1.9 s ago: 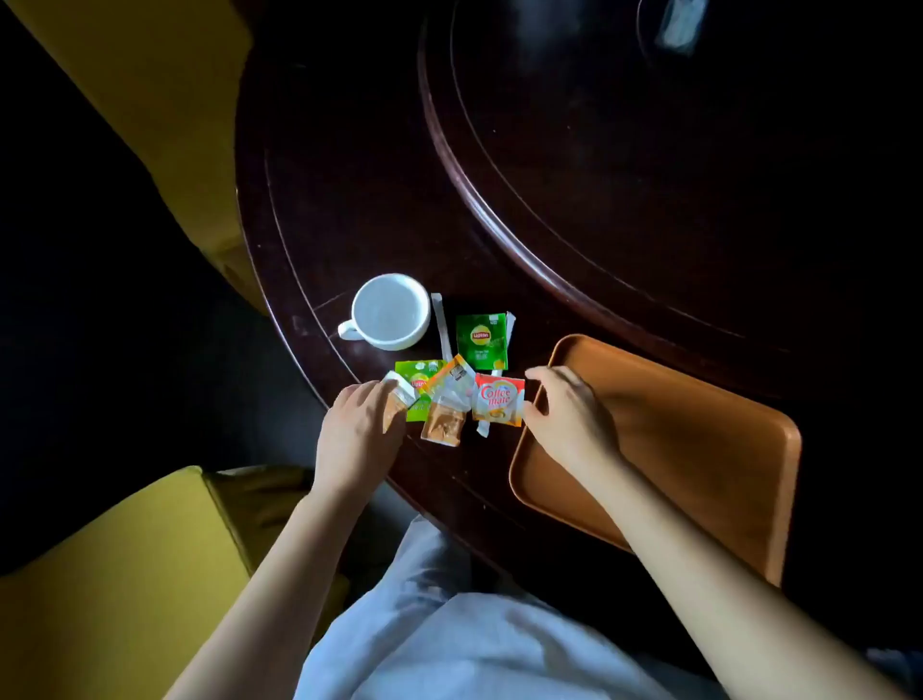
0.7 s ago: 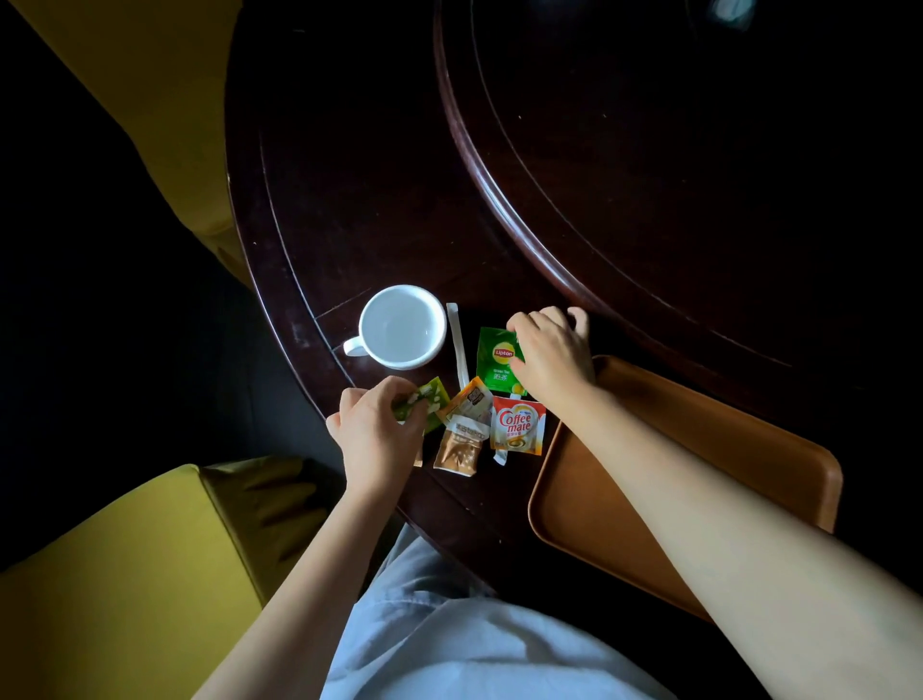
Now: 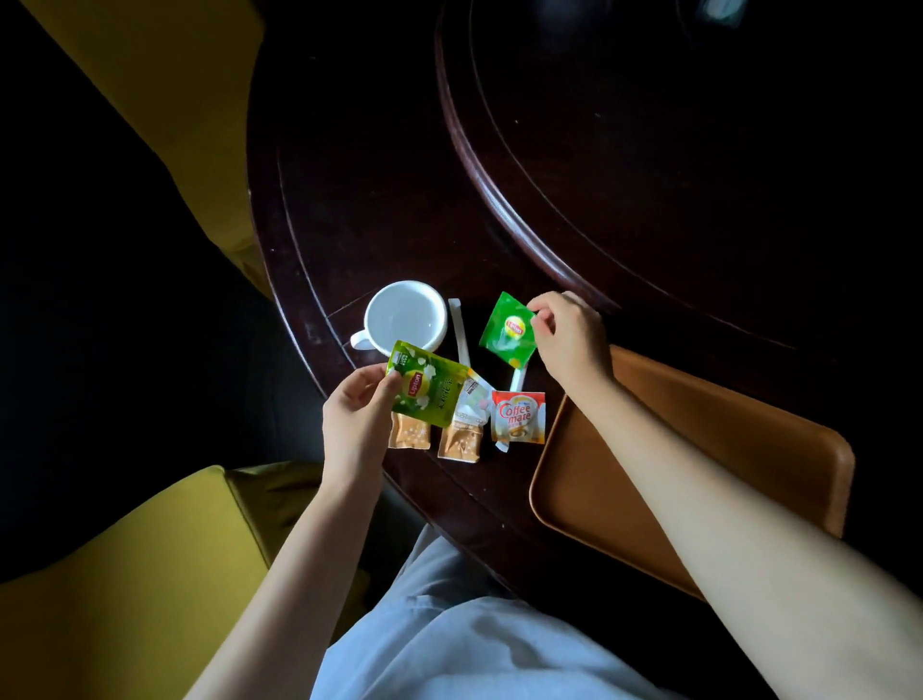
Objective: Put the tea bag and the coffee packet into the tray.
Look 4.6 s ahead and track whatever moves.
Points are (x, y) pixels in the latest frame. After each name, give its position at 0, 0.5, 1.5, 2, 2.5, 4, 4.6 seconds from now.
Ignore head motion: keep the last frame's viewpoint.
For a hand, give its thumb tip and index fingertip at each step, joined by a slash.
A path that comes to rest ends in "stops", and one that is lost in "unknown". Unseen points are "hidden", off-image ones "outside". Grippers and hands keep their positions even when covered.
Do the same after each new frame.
light green Lipton tea bag: (425, 384) (598, 425) (607, 385) stops
dark green Lipton tea bag: (511, 331) (662, 441) (651, 401) (656, 402) (672, 410) stops
Coffee-mate creamer packet: (518, 417) (518, 417) (518, 417) (518, 417) (518, 417) (635, 458) (654, 491)
Coffee-mate creamer packet: (476, 397) (476, 397) (476, 397) (476, 397) (476, 397) (578, 432) (592, 456)
left hand: (397, 371)/(405, 369) (597, 408)/(592, 379) (609, 455)/(614, 409) (619, 453)/(619, 407) (571, 467)/(565, 440) (554, 439)/(556, 438) (586, 499)/(587, 480)
right hand: (543, 314)/(532, 305) (694, 425)/(681, 410) (638, 425)/(647, 386) (645, 422)/(653, 386) (638, 435)/(644, 420) (656, 446)/(650, 439) (678, 495)/(683, 470)

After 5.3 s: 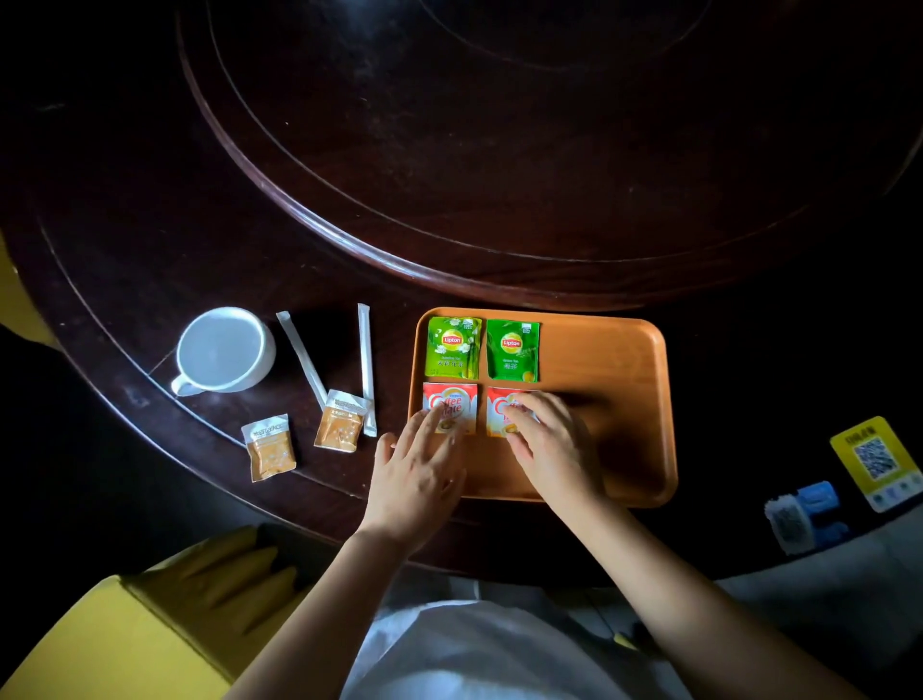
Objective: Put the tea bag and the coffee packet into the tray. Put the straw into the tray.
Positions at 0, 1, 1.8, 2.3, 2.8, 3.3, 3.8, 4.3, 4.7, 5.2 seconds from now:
brown and white sugar packet: (270, 447) (270, 447) (291, 445) (448, 463) (453, 468) (450, 464) (450, 462) (447, 470) stops
brown and white sugar packet: (342, 421) (314, 425) (340, 430) (517, 466) (521, 472) (522, 468) stops
left hand: (456, 476)/(458, 431) (264, 458)/(232, 451) (272, 455)/(269, 443) (430, 460)/(445, 449) (457, 504)/(453, 462) (462, 539)/(461, 493) (458, 533)/(463, 485) (306, 388)/(310, 406) (325, 383)/(311, 388) (311, 389)/(313, 390)
right hand: (514, 449)/(510, 422) (349, 425)/(352, 383) (386, 415)/(382, 420) (542, 473)/(539, 473) (544, 480)/(543, 455) (504, 542)/(503, 482) (503, 522)/(502, 474) (378, 379)/(388, 379) (366, 372)/(380, 368) (367, 377)/(371, 380)

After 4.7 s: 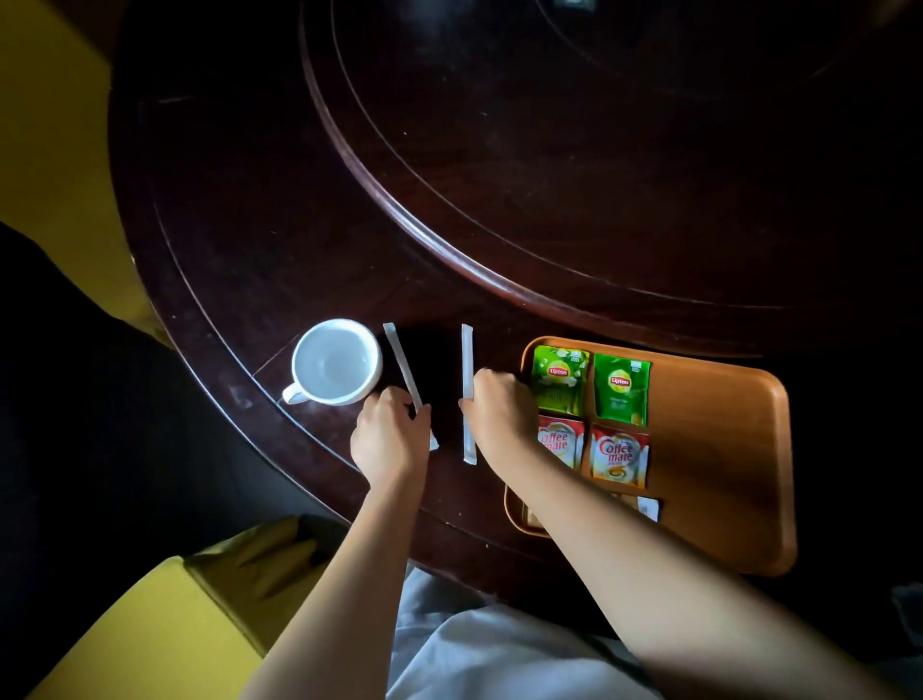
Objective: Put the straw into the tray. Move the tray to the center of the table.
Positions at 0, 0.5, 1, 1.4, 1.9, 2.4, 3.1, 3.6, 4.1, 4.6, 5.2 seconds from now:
paper-wrapped straw: (411, 385) (419, 391) (571, 409) (695, 446) (693, 448) (694, 448) (673, 442) (728, 209) stops
paper-wrapped straw: (469, 394) (470, 391) (674, 426) (736, 465) (734, 465) (736, 469) (727, 459) (765, 216) stops
orange-brown tray: (655, 453) (655, 453) (655, 453) (655, 453) (655, 453) (655, 453) (655, 453) (655, 453) (650, 454) (643, 457) (672, 365)
left hand: (425, 403)/(409, 406) (415, 410)/(415, 410) (572, 440)/(570, 440) (698, 469)/(689, 475) (696, 467)/(683, 475) (710, 506)/(737, 440) (707, 507)/(711, 438) (618, 447)/(603, 425) (522, 439)/(518, 424) (497, 447)/(501, 422) (502, 347)/(511, 321)
right hand: (467, 396)/(480, 392) (469, 401)/(474, 406) (656, 443)/(631, 435) (737, 468)/(734, 469) (736, 463)/(742, 472) (743, 514)/(745, 463) (732, 507)/(744, 452) (780, 491)/(797, 459) (783, 476)/(784, 460) (779, 491)/(776, 468) (836, 405)/(833, 382)

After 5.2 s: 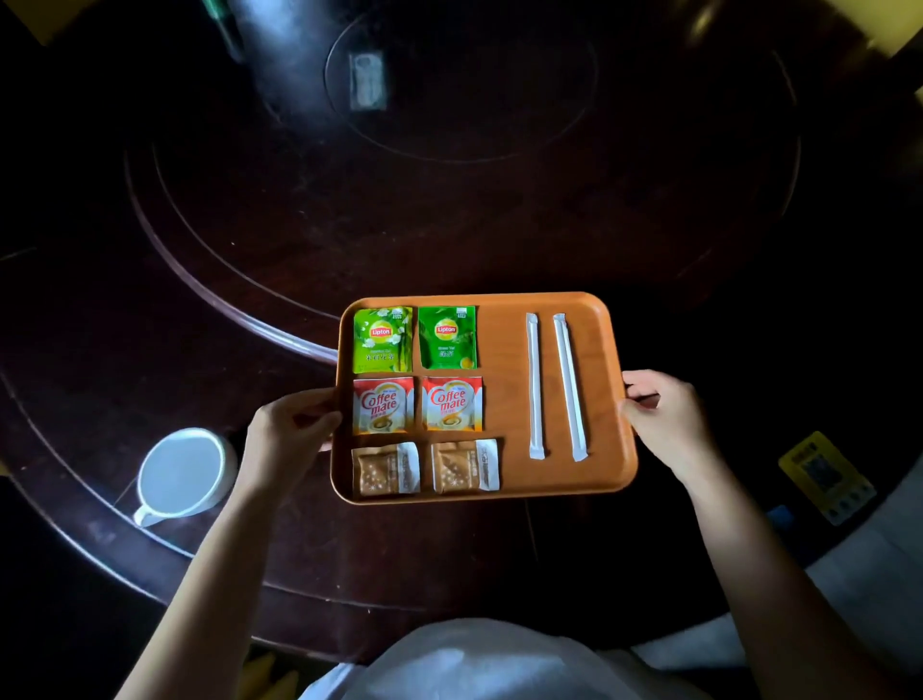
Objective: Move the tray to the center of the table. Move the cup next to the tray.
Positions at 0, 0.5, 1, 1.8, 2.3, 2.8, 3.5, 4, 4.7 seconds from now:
orange-brown tray: (482, 397) (473, 278) (474, 262) (474, 258) stops
white cup: (186, 473) (186, 473) (186, 473) (186, 473) (186, 473) (186, 473) (197, 471) (221, 404) (303, 253)
left hand: (334, 419)/(339, 392) (343, 290)/(346, 270) (359, 277)/(359, 259) (362, 268)/(360, 257) (330, 317)/(333, 318) (250, 505)/(227, 479) (153, 508)/(159, 513) (173, 433)/(182, 440) (255, 252)/(257, 258)
right hand: (618, 396)/(616, 376) (598, 287)/(593, 270) (584, 262)/(580, 248) (581, 256)/(582, 243) (541, 281)/(540, 284) (430, 457)/(423, 420) (393, 473)/(387, 425) (373, 449)/(363, 401) (375, 452)/(360, 401)

